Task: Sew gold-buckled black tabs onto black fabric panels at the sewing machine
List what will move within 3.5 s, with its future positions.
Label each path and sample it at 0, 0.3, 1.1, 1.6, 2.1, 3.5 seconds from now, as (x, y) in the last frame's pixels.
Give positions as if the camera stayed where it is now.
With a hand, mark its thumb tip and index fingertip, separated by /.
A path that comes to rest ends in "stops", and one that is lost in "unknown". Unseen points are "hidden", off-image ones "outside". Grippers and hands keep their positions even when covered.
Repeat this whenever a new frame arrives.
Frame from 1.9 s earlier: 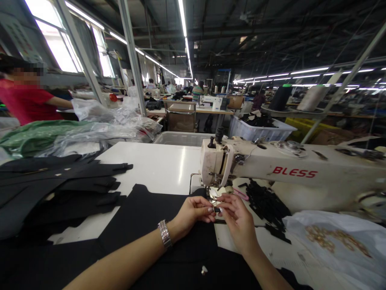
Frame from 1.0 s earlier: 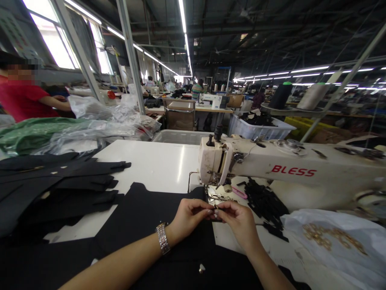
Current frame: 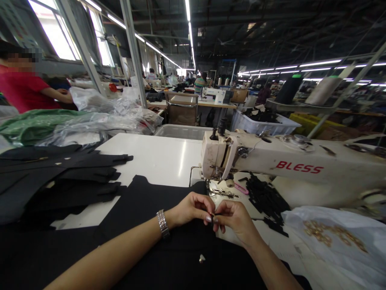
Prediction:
black fabric panel: (170, 242) (170, 242) (170, 242) (170, 242) (170, 242) (187, 217)
black tab with gold buckle: (212, 217) (211, 201) (212, 203) (213, 204) (213, 205) (207, 186)
left hand: (212, 219)/(211, 216) (210, 202)/(204, 200) (211, 204)/(202, 197) (213, 207)/(212, 205) (213, 207)/(212, 202) (207, 194)/(207, 196)
right hand: (210, 216)/(218, 216) (212, 210)/(213, 201) (215, 204)/(215, 206) (215, 205)/(215, 207) (215, 205)/(218, 210) (221, 245)/(215, 230)

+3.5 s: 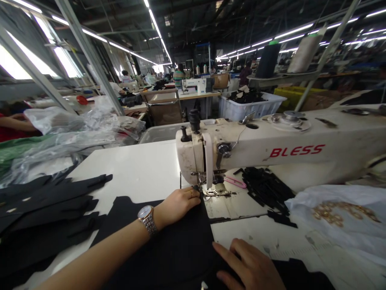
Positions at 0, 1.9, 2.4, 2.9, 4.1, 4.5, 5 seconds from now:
black fabric panel: (169, 254) (169, 249) (171, 246) (173, 242) (173, 241) (173, 240) (155, 251)
left hand: (199, 203)/(201, 204) (196, 192)/(197, 193) (196, 192)/(197, 193) (195, 192)/(197, 194) (196, 192)/(198, 194) (195, 189)/(197, 194) (188, 197)/(192, 199)

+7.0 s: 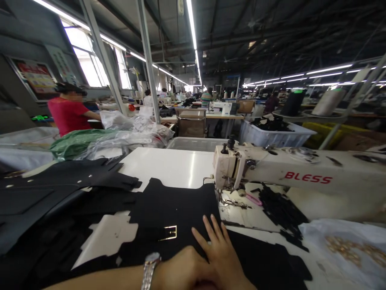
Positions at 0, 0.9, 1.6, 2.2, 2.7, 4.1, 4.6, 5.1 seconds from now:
black fabric panel with gold buckle: (181, 230) (191, 249) (194, 246) (189, 248) stops
small black tab: hidden hidden (287, 236) (232, 228) (228, 224) (226, 221) (223, 220) (224, 223)
small gold buckle: hidden hidden hidden hidden hidden (232, 217) (226, 219) (224, 222)
right hand: (196, 260)/(192, 232) (202, 286)/(200, 249) (285, 237)/(278, 235) (237, 222)/(239, 227) unknown

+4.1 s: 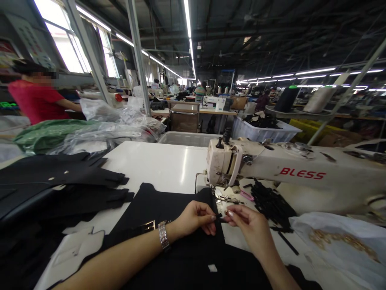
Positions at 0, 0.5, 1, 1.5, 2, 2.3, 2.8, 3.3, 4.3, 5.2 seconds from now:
black fabric panel with gold buckle: (178, 251) (178, 251) (178, 251) (178, 251) (178, 251) (178, 251) (178, 251) (178, 251) (178, 251) (184, 232)
small black tab: (220, 218) (216, 217) (217, 221) (215, 222) (217, 220) (216, 216) (216, 218) (216, 219) (219, 220) (212, 191)
small gold buckle: (226, 214) (218, 216) (217, 219) (215, 220) (216, 219) (215, 215) (215, 217) (215, 219) (219, 219) hidden
left hand: (219, 218)/(215, 222) (216, 220)/(213, 224) (218, 219)/(212, 218) (216, 222)/(215, 219) (217, 224)/(216, 217) (216, 218)/(214, 216) (216, 220)/(215, 215) (216, 223)/(215, 222) (217, 224)/(220, 221) (211, 198)/(209, 202)
right hand: (228, 211)/(227, 210) (219, 219)/(221, 219) (216, 221)/(220, 221) (219, 219)/(221, 223) (215, 220)/(218, 224) (216, 220)/(215, 220) (218, 217)/(217, 220) (217, 218)/(218, 223) (220, 214)/(223, 226) (222, 249)/(218, 231)

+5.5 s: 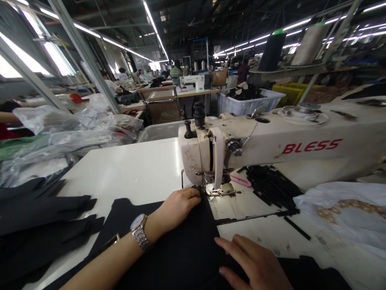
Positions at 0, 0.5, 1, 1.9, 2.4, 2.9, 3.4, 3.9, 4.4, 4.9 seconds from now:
black fabric panel with gold buckle: (172, 254) (173, 253) (173, 255) (172, 251) (172, 250) (173, 250) (174, 249) (124, 278) (119, 216) (150, 152)
small black tab: (200, 191) (201, 190) (202, 189) (202, 189) (203, 189) (203, 188) (202, 189) (179, 199) hidden hidden
left hand: (199, 201)/(200, 205) (197, 195)/(201, 197) (199, 194)/(201, 194) (197, 193)/(201, 193) (198, 192)/(201, 193) (198, 191)/(200, 192) (198, 192)/(201, 192) (173, 204)/(179, 202) outside outside
right hand: (224, 264)/(216, 241) (225, 266)/(216, 240) (224, 269)/(216, 244) (218, 263)/(211, 242) (220, 264)/(212, 241) (218, 263)/(212, 240) (222, 258)/(215, 236) (171, 271)/(159, 255) unknown

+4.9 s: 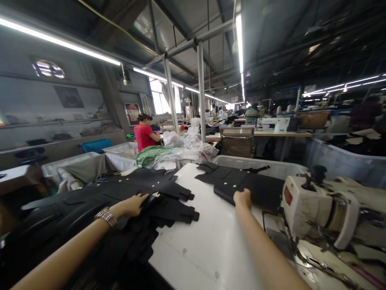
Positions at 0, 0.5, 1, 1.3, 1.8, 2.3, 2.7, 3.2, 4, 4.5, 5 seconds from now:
black fabric panel: (103, 205) (126, 201) (223, 257) (246, 274) (256, 285) (255, 281) (271, 276) outside stops
small black tab: hidden hidden hidden hidden hidden outside outside outside outside (316, 288) (301, 284)
left hand: (137, 208)/(148, 195) (153, 204)/(152, 210) outside (277, 279)/(288, 259) outside/(306, 282) outside/(307, 282) outside/(326, 279) outside outside (317, 287)/(301, 283) (304, 272)/(293, 272)
right hand: (239, 177)/(242, 175) (229, 220)/(226, 205) outside/(270, 273) outside outside outside outside outside unknown

